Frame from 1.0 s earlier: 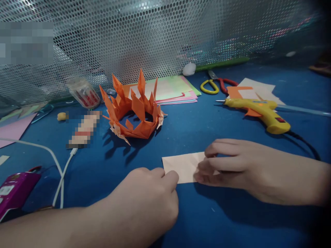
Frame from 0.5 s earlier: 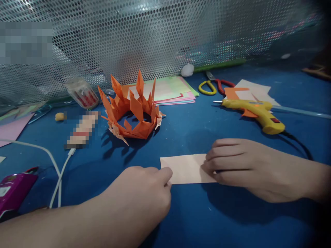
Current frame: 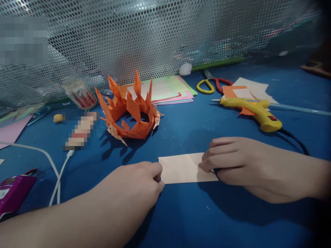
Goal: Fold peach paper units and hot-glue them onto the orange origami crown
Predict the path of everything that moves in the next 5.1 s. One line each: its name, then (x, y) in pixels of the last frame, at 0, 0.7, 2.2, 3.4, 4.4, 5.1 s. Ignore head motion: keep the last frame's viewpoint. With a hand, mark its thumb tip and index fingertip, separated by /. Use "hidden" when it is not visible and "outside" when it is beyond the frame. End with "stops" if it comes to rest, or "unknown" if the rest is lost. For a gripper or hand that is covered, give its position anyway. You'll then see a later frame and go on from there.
peach folding paper: (187, 168) (190, 169) (186, 157) (184, 156) (183, 160) (192, 165)
left hand: (144, 183)/(149, 191) (166, 175)/(176, 158) (176, 171)/(177, 173) (169, 181)/(180, 171) (148, 190)/(163, 175) (188, 197)/(185, 182)
right hand: (219, 175)/(234, 193) (199, 180)/(192, 163) (194, 160)/(208, 170) (198, 165)/(184, 169) (218, 160)/(224, 178) (209, 155)/(195, 160)

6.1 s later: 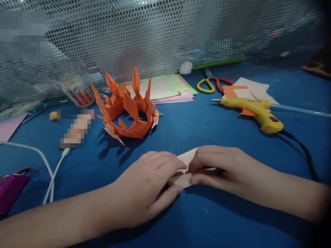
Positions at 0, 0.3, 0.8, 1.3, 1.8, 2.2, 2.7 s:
left hand: (182, 184)/(187, 176) (183, 184)/(188, 179) (183, 186)/(182, 176) (179, 186)/(181, 180) (179, 198)/(182, 180) (176, 207)/(184, 185) (156, 220)/(180, 192)
right hand: (188, 173)/(194, 179) (190, 168)/(185, 175) (195, 164)/(189, 173) (192, 163)/(188, 171) (191, 163)/(188, 171) (197, 171)/(186, 179) (226, 157)/(217, 179)

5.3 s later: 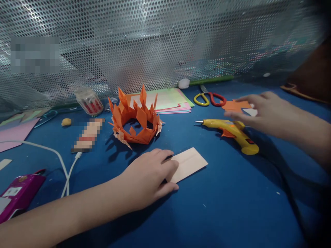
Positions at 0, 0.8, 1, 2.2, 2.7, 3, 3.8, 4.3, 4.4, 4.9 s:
peach folding paper: (186, 164) (174, 184) (174, 186) (166, 194) (166, 193) (164, 175) stops
left hand: (176, 186)/(174, 172) (157, 166)/(163, 175) (161, 177)/(167, 176) (141, 238)/(166, 200) (140, 225)/(162, 213) (141, 212)/(160, 191) (143, 215)/(161, 188) (142, 216)/(162, 186) (142, 216)/(162, 186) (142, 214)/(161, 188)

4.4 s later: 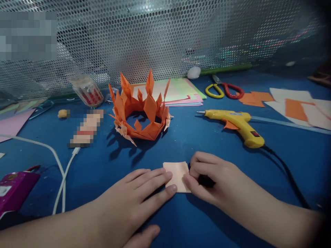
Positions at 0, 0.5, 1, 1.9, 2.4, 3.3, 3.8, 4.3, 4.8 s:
peach folding paper: (177, 177) (177, 178) (175, 177) (174, 170) (180, 187) (179, 177) (178, 177) (179, 177) (177, 186)
left hand: (151, 228)/(174, 192) (151, 226)/(175, 195) (151, 223)/(170, 199) (152, 218)/(172, 188) (149, 221)/(176, 204) (158, 227)/(173, 196) (164, 222)/(175, 194) (163, 228)/(179, 198) (164, 245)/(173, 190)
right hand: (186, 171)/(198, 189) (189, 171)/(195, 183) (195, 185)/(184, 194) (184, 176)/(179, 161) (197, 186)/(188, 198) (190, 185)/(181, 195) (192, 186)/(184, 195) (209, 181)/(208, 188) (197, 192)/(173, 165)

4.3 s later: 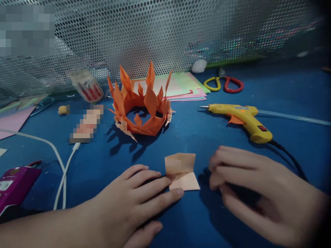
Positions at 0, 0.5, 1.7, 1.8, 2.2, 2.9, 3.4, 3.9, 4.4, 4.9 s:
peach folding paper: (182, 173) (179, 182) (182, 180) (181, 176) (179, 171) stops
left hand: (164, 225)/(181, 194) (165, 241)/(174, 186) (164, 247)/(182, 184) outside/(185, 186) outside/(187, 189) outside/(185, 183) outside/(184, 191) outside/(184, 191) outside/(183, 192) outside/(180, 184)
right hand: (213, 178)/(213, 184) (200, 188)/(175, 160) (192, 191)/(180, 195) (188, 184)/(177, 185) (190, 175)/(181, 183) (185, 168)/(179, 176) (185, 172)/(179, 176) (184, 170)/(181, 171) (206, 196)/(181, 188) (205, 196)/(175, 189)

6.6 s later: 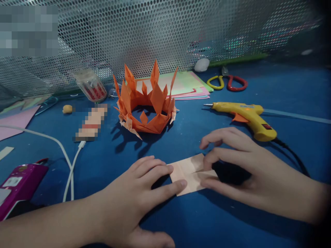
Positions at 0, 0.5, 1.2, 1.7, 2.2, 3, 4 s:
peach folding paper: (190, 174) (188, 168) (187, 171) (188, 172) (187, 173) (185, 171) (187, 173)
left hand: outside/(184, 184) (177, 246)/(186, 189) (179, 245)/(190, 186) (176, 238)/(189, 185) (174, 231)/(186, 193) (161, 199)/(179, 167) (171, 201)/(172, 190)
right hand: (203, 178)/(207, 173) (209, 168)/(197, 173) (218, 205)/(192, 185) (220, 197)/(190, 184) (219, 179)/(193, 180) (214, 183)/(190, 181) (221, 185)/(184, 172)

